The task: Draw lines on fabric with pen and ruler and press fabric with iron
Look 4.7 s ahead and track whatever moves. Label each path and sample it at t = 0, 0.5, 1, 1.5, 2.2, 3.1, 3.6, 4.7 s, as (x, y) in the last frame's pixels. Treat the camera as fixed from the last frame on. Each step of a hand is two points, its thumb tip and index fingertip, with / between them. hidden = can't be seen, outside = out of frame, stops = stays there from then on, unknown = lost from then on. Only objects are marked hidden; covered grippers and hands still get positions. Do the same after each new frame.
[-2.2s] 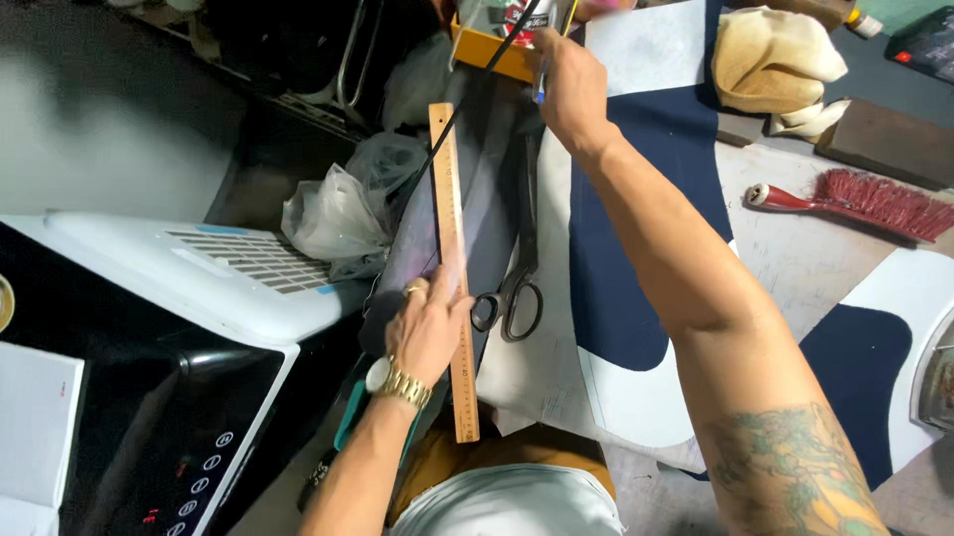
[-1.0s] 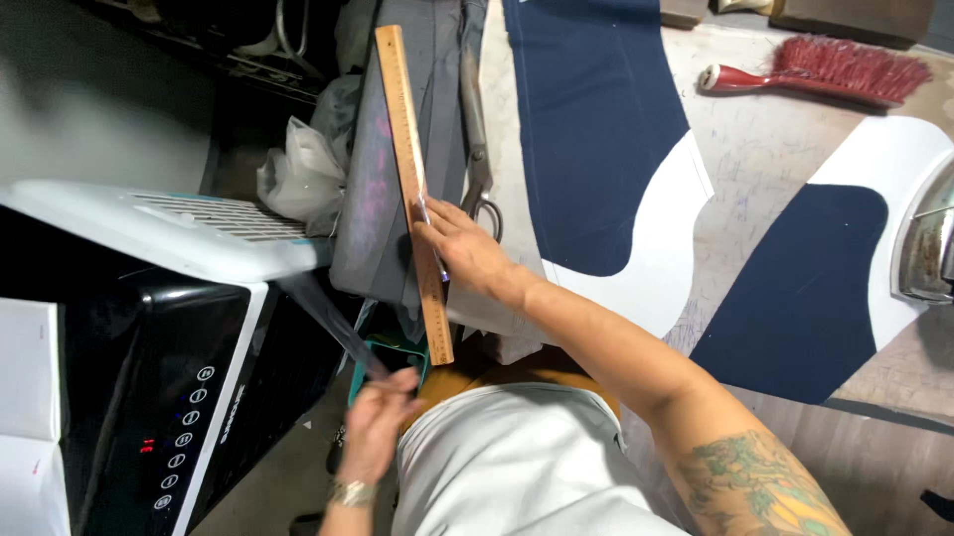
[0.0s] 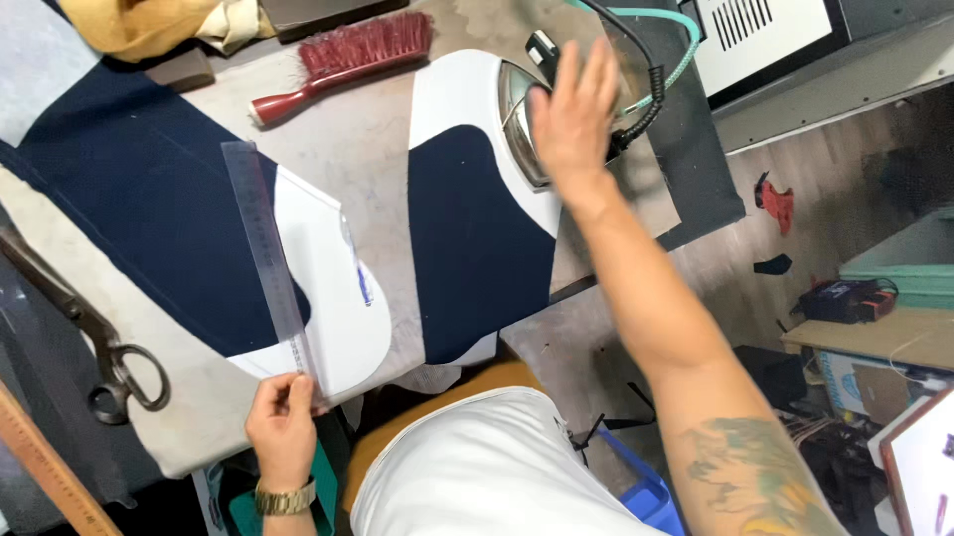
clear plastic ruler: (270, 268) (286, 278) (272, 284) (301, 284) (293, 345) (316, 332) stops
blue ballpoint pen: (358, 265) (358, 265) (358, 265) (358, 265) (352, 278) (439, 302) (426, 324) (408, 363)
steam iron: (546, 127) (624, 93) (567, 177) (559, 196) (575, 207) stops
left hand: (300, 381)/(303, 386) (368, 365)/(371, 372) (370, 371)/(372, 378) (367, 391)/(369, 396) (372, 414)/(357, 409) (401, 366)/(341, 335) stops
right hand: (519, 104)/(548, 61) (625, 36)/(634, 40) (557, 124)/(576, 150) (556, 141)/(568, 151) (339, 259)/(357, 240) (420, 316)/(407, 306) (405, 334)/(400, 335) (391, 371)/(388, 367)

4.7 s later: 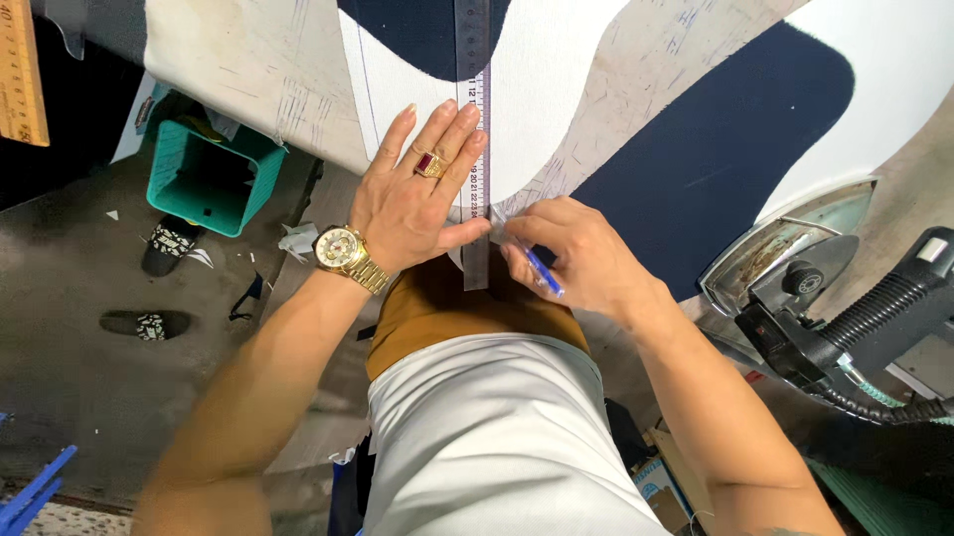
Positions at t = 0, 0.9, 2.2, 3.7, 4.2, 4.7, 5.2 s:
clear plastic ruler: (474, 112) (469, 110) outside stops
blue ballpoint pen: (529, 256) (541, 267) (519, 144) hidden hidden hidden hidden
navy and white fabric piece: (440, 37) (440, 37) (440, 37) outside (503, 444) outside outside
left hand: (491, 220)/(484, 134) (491, 227)/(481, 135) outside (374, 45)/outside (549, 298)/(583, 331) (323, 479)/(324, 485) (340, 486)/(345, 476)
right hand: (505, 245)/(503, 234) (519, 258)/(518, 248) (484, 137)/(501, 138) (463, 231)/(544, 159) outside outside outside

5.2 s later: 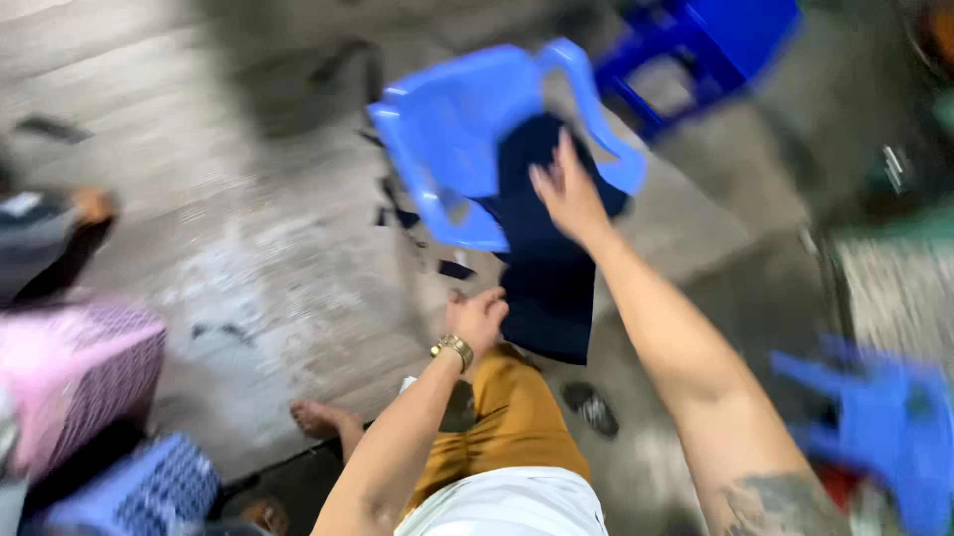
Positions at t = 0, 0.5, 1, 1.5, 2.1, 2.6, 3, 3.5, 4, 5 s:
left hand: (500, 304)/(500, 292) outside outside outside outside outside outside outside outside outside
right hand: (537, 176)/(562, 141) (273, 227)/(279, 207) outside outside outside outside outside outside outside outside

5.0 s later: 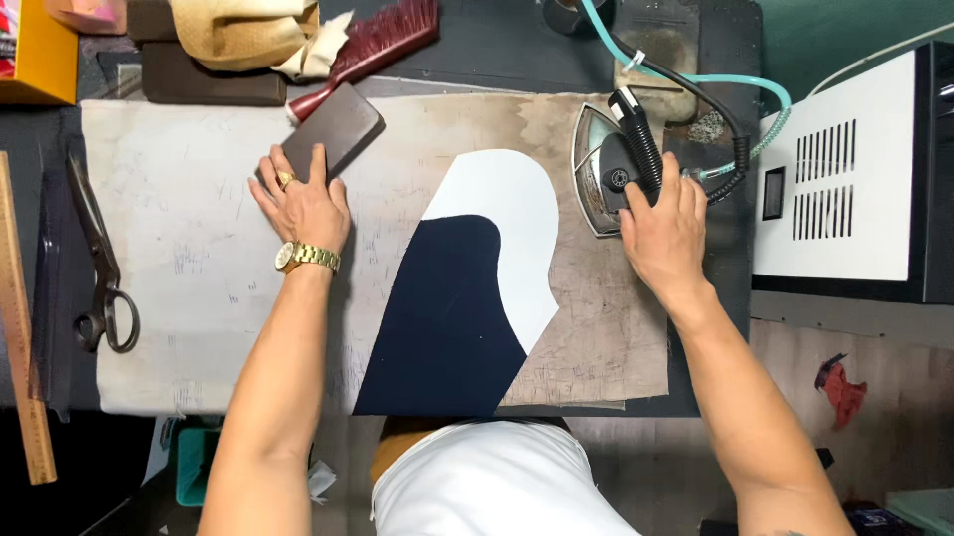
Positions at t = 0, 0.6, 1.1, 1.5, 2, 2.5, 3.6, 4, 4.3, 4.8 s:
clear plastic ruler: (51, 283) (51, 283) (51, 283) (51, 283) (54, 259) (49, 288) (338, 378) (344, 365) (346, 364) (351, 362)
blue ballpoint pen: hidden hidden hidden hidden hidden hidden (476, 315) (466, 332) (451, 354) (428, 367)
navy and white fabric piece: (455, 298) (458, 302) (358, 323) (295, 341) stops
dark rectangular pressing block: (328, 138) (311, 150) stops
left hand: (343, 186)/(322, 153) (395, 411)/(380, 410) (220, 296)/(225, 295) (67, 303)/(49, 300) (76, 323)/(55, 318) (57, 362)/(72, 356) (372, 403)/(367, 417) (399, 402)/(355, 377) stops
right hand: (625, 210)/(631, 188) (564, 228)/(570, 217) (367, 390)/(367, 360) (236, 249)/(247, 237) outside/(19, 15) outside (456, 300)/(443, 306) (462, 323)/(452, 336) (436, 364)/(434, 358) (411, 375)/(413, 373)

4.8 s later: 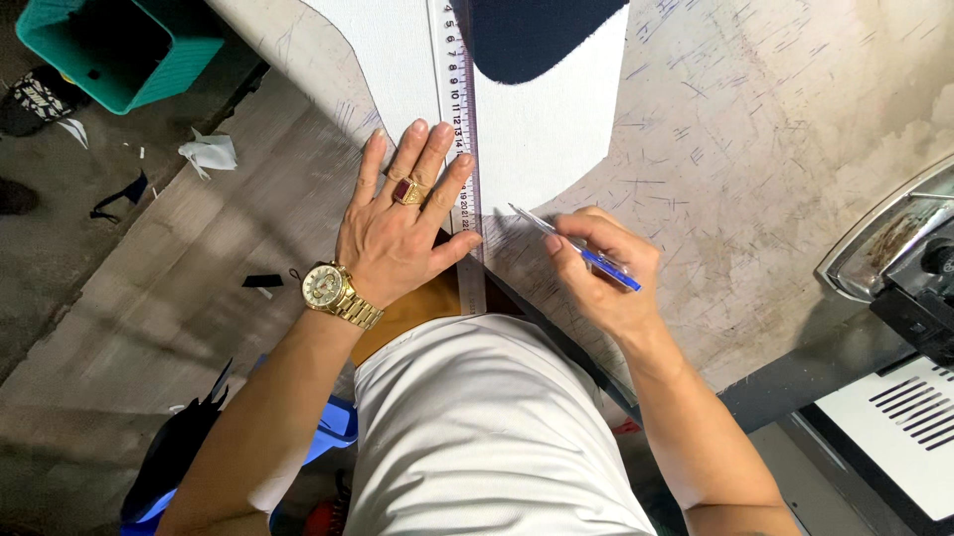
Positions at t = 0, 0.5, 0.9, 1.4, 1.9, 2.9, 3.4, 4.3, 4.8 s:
clear plastic ruler: (461, 127) (461, 129) (462, 116) (464, 116) (449, 101) outside stops
blue ballpoint pen: (577, 247) (531, 231) (537, 149) (535, 153) (639, 293) hidden hidden hidden hidden
navy and white fabric piece: (522, 57) (522, 57) (522, 57) (522, 57) (522, 57) (522, 57) (522, 57) (562, 21) (547, 44)
left hand: (482, 230)/(473, 155) (478, 228)/(471, 154) (480, 228)/(471, 153) (481, 231)/(470, 154) (464, 267)/(449, 245) unknown
right hand: (546, 235)/(546, 233) (502, 225)/(493, 217) (505, 169)/(492, 160) (501, 175)/(491, 163) (610, 284)/(596, 274) outside (635, 49)/(641, 87) (667, 261)/(668, 256) (603, 299)/(589, 303)

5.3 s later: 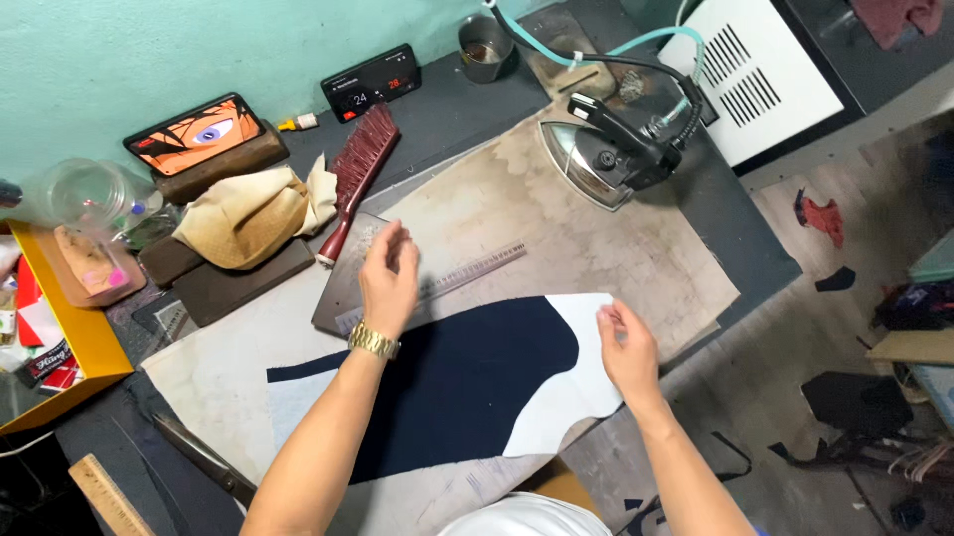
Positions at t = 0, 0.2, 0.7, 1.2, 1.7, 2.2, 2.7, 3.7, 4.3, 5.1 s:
navy and white fabric piece: (455, 387) (450, 393) (450, 393) (450, 393) (517, 379) (707, 518) outside hidden hidden hidden
black phone showing a timer: (370, 82) (370, 82) (388, 104) (565, 319) (703, 497) outside outside outside outside outside
left hand: (408, 246)/(398, 221) (359, 154)/(332, 135) (353, 111)/(335, 102) (499, 280)/(500, 253) (632, 367)/(632, 365) outside outside outside outside outside
right hand: (598, 311)/(608, 301) (492, 192)/(500, 186) (441, 80)/(444, 120) (610, 299)/(588, 315) (749, 493)/(727, 478) outside outside outside outside outside

